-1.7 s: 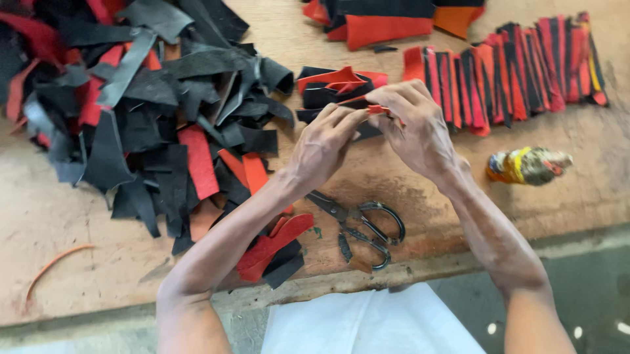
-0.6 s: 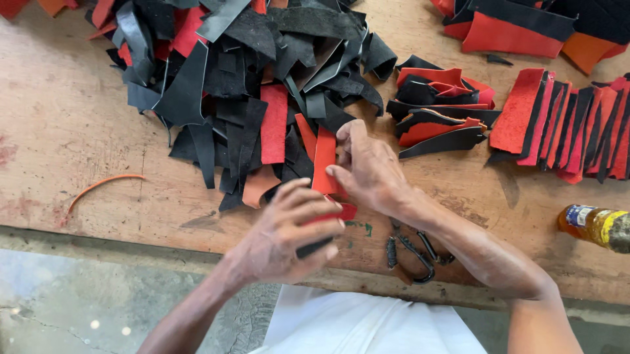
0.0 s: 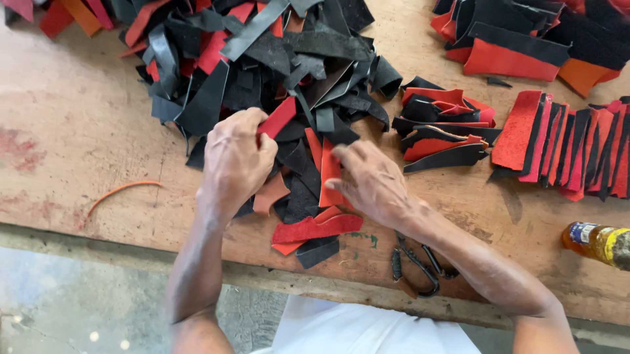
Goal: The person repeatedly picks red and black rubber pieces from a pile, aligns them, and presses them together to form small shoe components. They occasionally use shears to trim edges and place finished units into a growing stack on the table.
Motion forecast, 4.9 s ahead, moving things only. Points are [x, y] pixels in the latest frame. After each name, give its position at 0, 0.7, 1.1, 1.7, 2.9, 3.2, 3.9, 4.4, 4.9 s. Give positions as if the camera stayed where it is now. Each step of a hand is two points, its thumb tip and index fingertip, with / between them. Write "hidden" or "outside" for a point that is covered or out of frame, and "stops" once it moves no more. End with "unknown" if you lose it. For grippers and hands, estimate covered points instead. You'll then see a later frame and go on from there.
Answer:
crimson rectangular strip: [278, 118] [321, 158] [321, 171] [322, 174] [310, 171] [310, 177] [304, 160] [297, 146] [292, 146]
black flared piece: hidden hidden hidden [316, 61] [328, 130] [328, 130] [336, 110] [330, 118] [328, 119]
long dark textured strip: [330, 45] [318, 88] [307, 127] [315, 119] stops
left hand: [270, 134]/[268, 126] [317, 173]/[315, 156] [318, 172]/[313, 158] [318, 162]/[309, 157] [321, 177]/[314, 150] [320, 182]/[309, 157] [294, 154]/[300, 145] [293, 154]/[286, 131] [285, 140]/[279, 127]
right hand: [331, 180]/[339, 150] [323, 109]/[313, 84] [334, 154]/[315, 125] [342, 81]/[332, 51] [344, 133]/[337, 118] [348, 138]/[333, 117] [348, 121]/[346, 104] [342, 126]/[338, 111] [339, 127]/[337, 111]

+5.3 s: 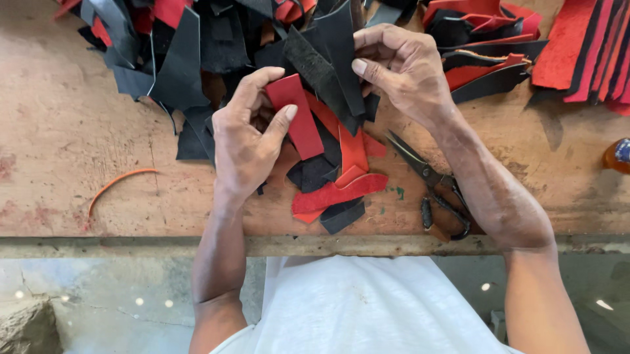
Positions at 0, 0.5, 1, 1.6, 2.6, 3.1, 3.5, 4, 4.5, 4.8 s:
crimson rectangular strip: [296, 116] [298, 116] [320, 101] [301, 55] [319, 76] [349, 75] [394, 149] [475, 98] [480, 59] [499, 61]
black flared piece: [342, 54] [336, 63] [343, 70] [363, 63] [346, 70] [357, 117] [383, 161] [467, 109] [465, 76] [490, 78]
long dark textured strip: [319, 77] [319, 77] [319, 77] [319, 77] [319, 77] [319, 77] [319, 77] [319, 77] [291, 64] [273, 64]
left hand: [292, 111]/[281, 78] [297, 111]/[275, 68] [312, 87]/[308, 74] [265, 69]/[253, 38] [326, 103]/[321, 72] [337, 112]/[343, 83] [368, 168]/[410, 139] [383, 141]/[404, 102] [356, 129]/[373, 79] [350, 131]/[364, 82]
right hand: [355, 68]/[349, 47] [352, 74]/[347, 54] [361, 79]/[356, 56] [372, 73]/[372, 50] [359, 86]/[358, 53] [383, 109]/[372, 92] [420, 158]/[416, 136] [492, 112]/[504, 95] [465, 92]/[469, 51] [462, 96]/[480, 39]

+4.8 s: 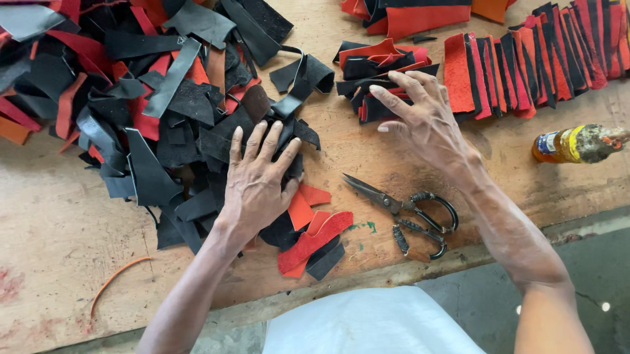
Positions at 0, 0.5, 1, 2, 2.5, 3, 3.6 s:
long dark textured strip: [217, 146] [228, 173] stops
red and black joined panel: [428, 17] [428, 17] [394, 13] outside outside [367, 14] [374, 29]
orange and black joined panel: outside outside [488, 4] outside hidden hidden outside
left hand: [298, 179]/[297, 140] [362, 152]/[359, 117] [377, 29]/outside [380, 7]/outside unknown
right hand: [378, 130]/[372, 89] [400, 87]/[401, 51] [403, 11]/outside outside unknown

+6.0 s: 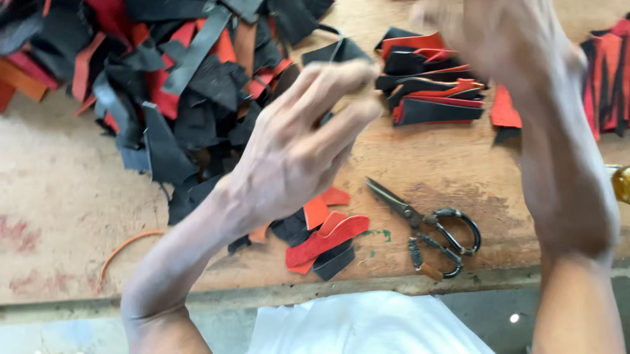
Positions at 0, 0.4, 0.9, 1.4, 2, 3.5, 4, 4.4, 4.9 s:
long dark textured strip: hidden [240, 184] [240, 184] [240, 184] [240, 184] [180, 211] [197, 203] stops
orange-red short strip: [315, 211] [315, 211] [315, 211] [301, 210] [318, 209] [352, 136] [349, 136] [343, 139] [349, 160]
black notched piece: hidden hidden hidden hidden hidden [217, 155] [213, 164] [223, 155] [230, 152]
wavy red piece: [327, 241] [327, 241] [279, 251] [283, 264] stops
left hand: [342, 124]/[358, 105] [250, 181]/[260, 157] [239, 167]/[247, 149] [256, 175]/[251, 146] [199, 167]/[189, 163] [205, 150]/[208, 149] [98, 155]/[148, 151] [232, 164]/[188, 136] [243, 172]/[202, 135]

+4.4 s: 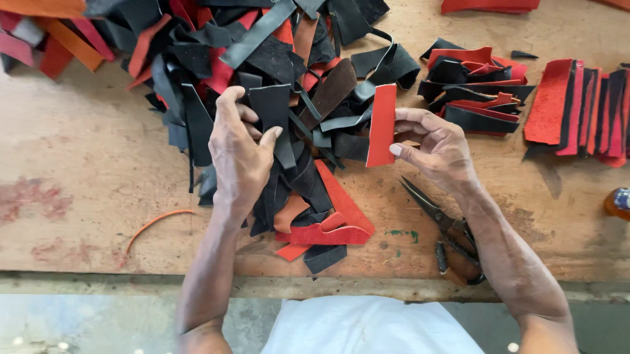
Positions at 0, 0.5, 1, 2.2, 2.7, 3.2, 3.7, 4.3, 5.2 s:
orange-red short strip: [382, 125] [390, 147] [393, 145] [364, 149] [363, 147] [388, 117] [401, 160] [395, 180] [455, 123]
black notched piece: [275, 118] [288, 113] [346, 140] [337, 150] [334, 147] [342, 148] [362, 137] [399, 191] [484, 125]
left hand: [277, 131]/[242, 95] [291, 138]/[260, 94] [340, 146]/[353, 125] [355, 156]/[348, 133] [353, 151]/[348, 130] [354, 158]/[351, 127] [352, 154]/[354, 138] [373, 195]/[390, 178] [336, 197]/[347, 182]
right hand: [393, 150]/[391, 116] [400, 153]/[410, 126] [400, 135]/[400, 116] [368, 158]/[370, 129] [354, 179]/[353, 144] [381, 153]/[377, 126] [422, 168]/[420, 157] [399, 196]/[388, 173] [502, 132]/[528, 105]

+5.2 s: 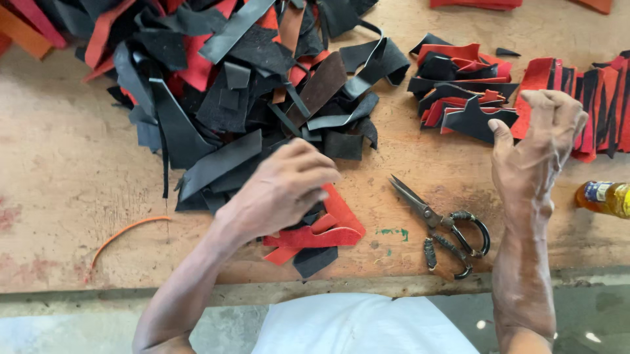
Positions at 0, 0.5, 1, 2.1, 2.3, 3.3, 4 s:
long tapered red piece: [341, 210] [346, 193] [360, 139] [387, 116] [395, 115] [396, 121] [375, 133]
long gray strip: [236, 29] [236, 29] [236, 29] [298, 125] [261, 89] [173, 61] [173, 61]
dark brown piece: [317, 88] [317, 88] [317, 88] [317, 88] [317, 88] [290, 32] [295, 67]
left hand: [322, 191]/[335, 175] [334, 201]/[339, 195] [271, 82]/[262, 53] [307, 153]/[290, 101] [236, 124]/[240, 74] [264, 85]/[261, 61] [277, 114]/[280, 84]
right hand: [489, 125]/[519, 99] [372, 202]/[359, 181] [362, 165]/[358, 134] [383, 140]/[385, 113] [388, 141]/[391, 113] [388, 146]/[390, 116] [374, 156]/[368, 127]

